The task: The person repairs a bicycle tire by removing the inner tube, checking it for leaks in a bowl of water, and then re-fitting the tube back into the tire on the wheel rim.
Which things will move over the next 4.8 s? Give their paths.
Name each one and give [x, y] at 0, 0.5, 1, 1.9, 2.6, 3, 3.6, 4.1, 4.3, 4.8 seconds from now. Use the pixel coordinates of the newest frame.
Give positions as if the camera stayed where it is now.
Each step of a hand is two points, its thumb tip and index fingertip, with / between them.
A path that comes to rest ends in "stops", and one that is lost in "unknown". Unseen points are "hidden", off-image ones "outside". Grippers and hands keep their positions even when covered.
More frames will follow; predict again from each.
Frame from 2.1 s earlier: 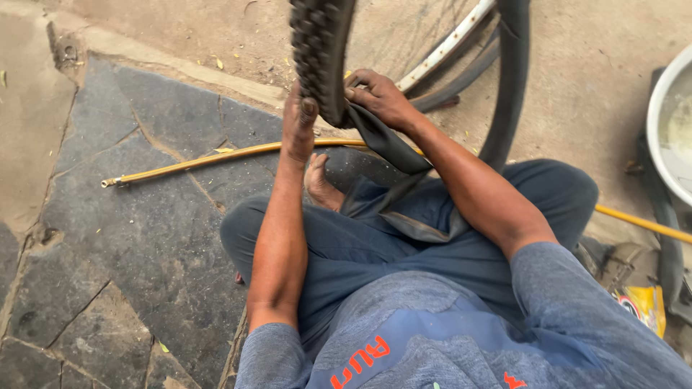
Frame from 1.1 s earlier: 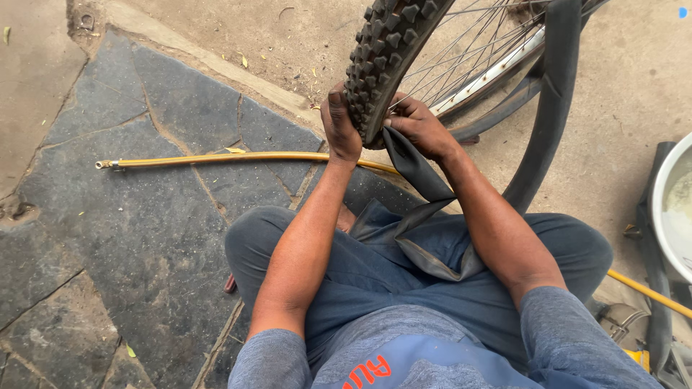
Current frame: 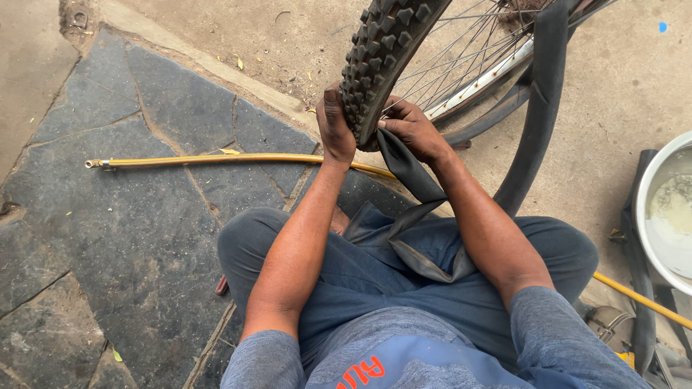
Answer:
bicycle wheel with knobby tire: [438, 56] [440, 56] [441, 55] [439, 54] [440, 55] [441, 51] [451, 28] [471, 13] [482, 13] [457, 21]
black rubber inner tube: [527, 162] [527, 163] [528, 163] [527, 161] [528, 160] [531, 157] [518, 153] [522, 153] [520, 151] [500, 148]
left hand: [328, 93]/[361, 95] [329, 91]/[360, 97] [329, 89]/[361, 93] [326, 88]/[360, 93] [325, 87]/[360, 89] [325, 83]/[358, 71] [323, 70]/[365, 81] [331, 74]/[361, 71] [356, 91]/[346, 48] [376, 89]/[319, 62]
right hand: [379, 120]/[373, 111] [382, 118]/[377, 108] [380, 119]/[375, 111] [380, 118]/[377, 110] [386, 108]/[385, 101] [400, 102]/[398, 98] [384, 123]/[383, 127] [386, 133]/[384, 135] [385, 132]/[382, 125] [379, 133]/[382, 131]

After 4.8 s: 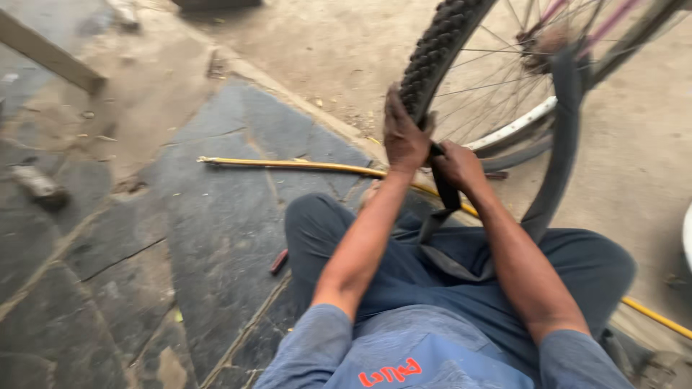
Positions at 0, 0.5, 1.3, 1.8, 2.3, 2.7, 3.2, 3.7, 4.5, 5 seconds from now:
bicycle wheel with knobby tire: [508, 63] [521, 60] [520, 54] [510, 59] [515, 61] [521, 51] [519, 48] [531, 50] [478, 144] [479, 142]
black rubber inner tube: [554, 178] [543, 186] [535, 191] [535, 194] [544, 195] [541, 188] [538, 190] [529, 196] [559, 209] [556, 213]
left hand: [433, 115]/[389, 89] [418, 113]/[379, 72] [420, 120]/[377, 76] [425, 119]/[381, 75] [421, 122]/[383, 73] [419, 121]/[380, 74] [412, 114]/[374, 74] [403, 106]/[371, 70] [418, 106]/[412, 112] [416, 107]/[410, 109]
right hand: [434, 159]/[438, 158] [414, 157]/[416, 154] [401, 140]/[419, 127] [407, 138]/[419, 132] [406, 139]/[418, 134] [412, 143]/[419, 136] [421, 145]/[423, 142] [408, 150]/[407, 145] [414, 142]/[420, 130] [411, 146]/[406, 137]

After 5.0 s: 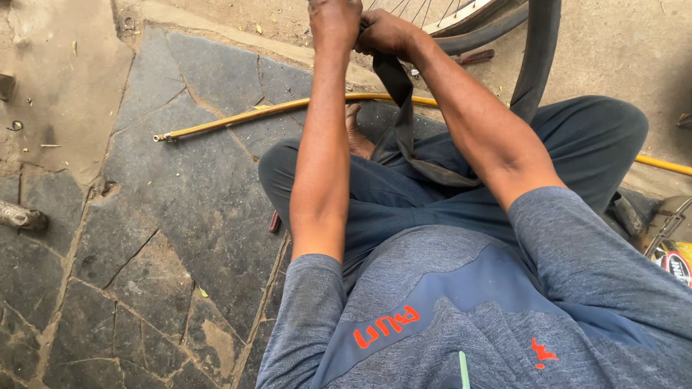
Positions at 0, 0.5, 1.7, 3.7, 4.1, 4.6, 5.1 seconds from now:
bicycle wheel with knobby tire: [432, 16] [424, 12] outside [419, 10] [424, 3] [430, 20] outside
black rubber inner tube: [534, 70] [535, 56] [508, 63] [529, 67] [524, 54] [528, 64] [520, 53]
left hand: outside/[344, 3] outside [340, 21]/outside unknown
right hand: [359, 48]/[350, 39] [365, 46]/[372, 33] [345, 39]/[345, 39] [359, 36]/[363, 29] [373, 48]/[373, 46] [375, 40]/[373, 24] [350, 53]/[347, 52]

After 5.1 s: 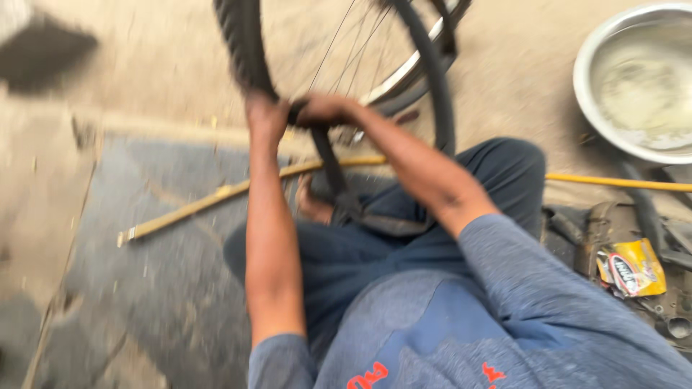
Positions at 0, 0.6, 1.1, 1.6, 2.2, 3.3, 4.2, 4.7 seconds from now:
bicycle wheel with knobby tire: [335, 43] [352, 19] [354, 50] [355, 80] outside outside outside outside
black rubber inner tube: [441, 103] [438, 117] [447, 112] [458, 105] [435, 99] [443, 106] [448, 108] [439, 118]
left hand: [286, 97]/[257, 82] [290, 114]/[258, 96] unknown
right hand: [300, 122]/[297, 121] [327, 136]/[317, 111] [357, 144]/[373, 133] [304, 133]/[319, 138] [313, 138]/[328, 132] [288, 118]/[298, 109] [291, 124]/[297, 118] [293, 130]/[299, 130]

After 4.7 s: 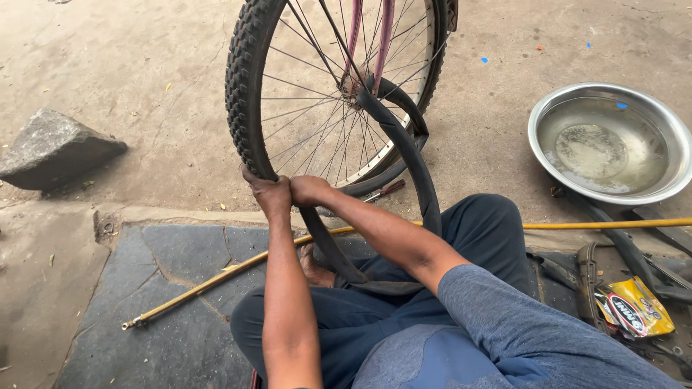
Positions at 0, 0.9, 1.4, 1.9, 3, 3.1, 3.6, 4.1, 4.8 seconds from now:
bicycle wheel with knobby tire: [335, 84] [334, 79] [341, 89] [333, 86] [330, 87] [328, 83] [340, 92] [332, 89] [328, 97]
black rubber inner tube: [422, 178] [422, 174] [431, 176] [430, 172] [430, 176] [431, 174] [439, 176] [437, 176] [435, 181]
left hand: [280, 179]/[241, 165] [288, 175]/[241, 168] [288, 187]/[251, 181] [289, 185]/[243, 178] [246, 142]/[206, 124] [225, 173]/[230, 162] [248, 182]/[277, 173] [254, 187]/[273, 176] [251, 189]/[280, 179]
right hand: [293, 199]/[299, 198] [296, 208]/[289, 202] [305, 212]/[301, 208] [301, 208]/[299, 196] [304, 210]/[302, 196] [303, 209]/[301, 196] [309, 214]/[307, 200] [318, 216]/[313, 206] [313, 222]/[307, 207]

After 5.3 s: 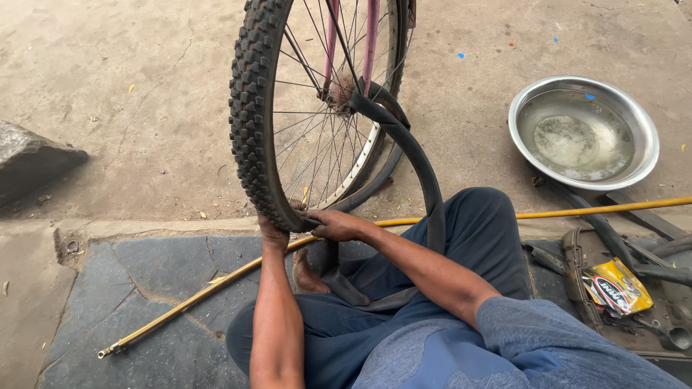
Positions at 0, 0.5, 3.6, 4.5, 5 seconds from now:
bicycle wheel with knobby tire: [319, 105] [321, 92] [297, 171] [312, 78] [263, 114]
black rubber inner tube: [429, 186] [433, 182] [404, 190] [403, 180] [383, 160]
left hand: [262, 199]/[288, 199] [259, 194]/[282, 187] [230, 164]/[187, 140] [250, 148]/[194, 125] [210, 122]/[154, 113]
right hand: [316, 233]/[302, 216] [310, 229]/[315, 213] [329, 187]/[333, 174] [345, 215]/[347, 201] [243, 168]/[244, 145]

